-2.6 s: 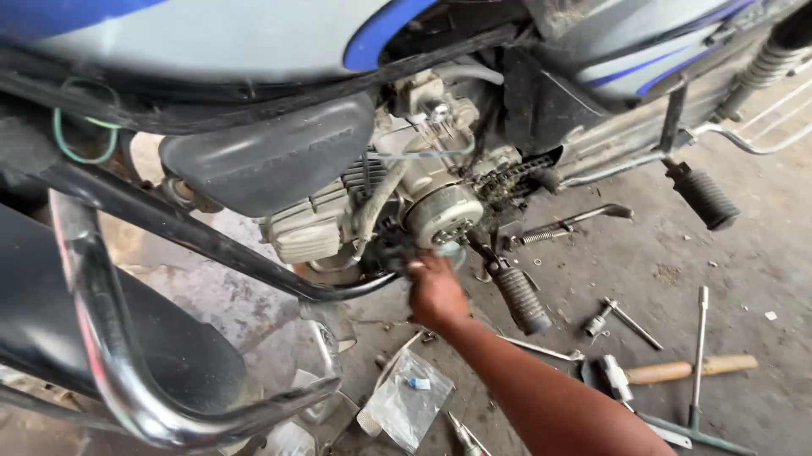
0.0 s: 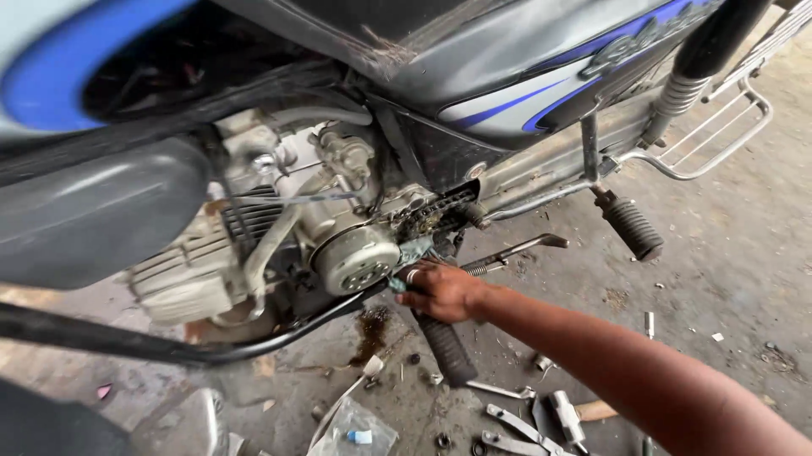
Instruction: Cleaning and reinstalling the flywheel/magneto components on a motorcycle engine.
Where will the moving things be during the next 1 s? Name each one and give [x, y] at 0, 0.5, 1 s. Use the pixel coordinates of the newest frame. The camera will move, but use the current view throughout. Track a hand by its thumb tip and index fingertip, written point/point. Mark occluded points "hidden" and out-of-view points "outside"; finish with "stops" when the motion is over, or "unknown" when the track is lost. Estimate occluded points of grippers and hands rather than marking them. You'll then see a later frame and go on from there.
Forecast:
green cleaning rag: [410, 262] [417, 259] [489, 234]
right hand: [399, 293]/[406, 283] [413, 270]/[427, 274] [502, 268]/[503, 261]

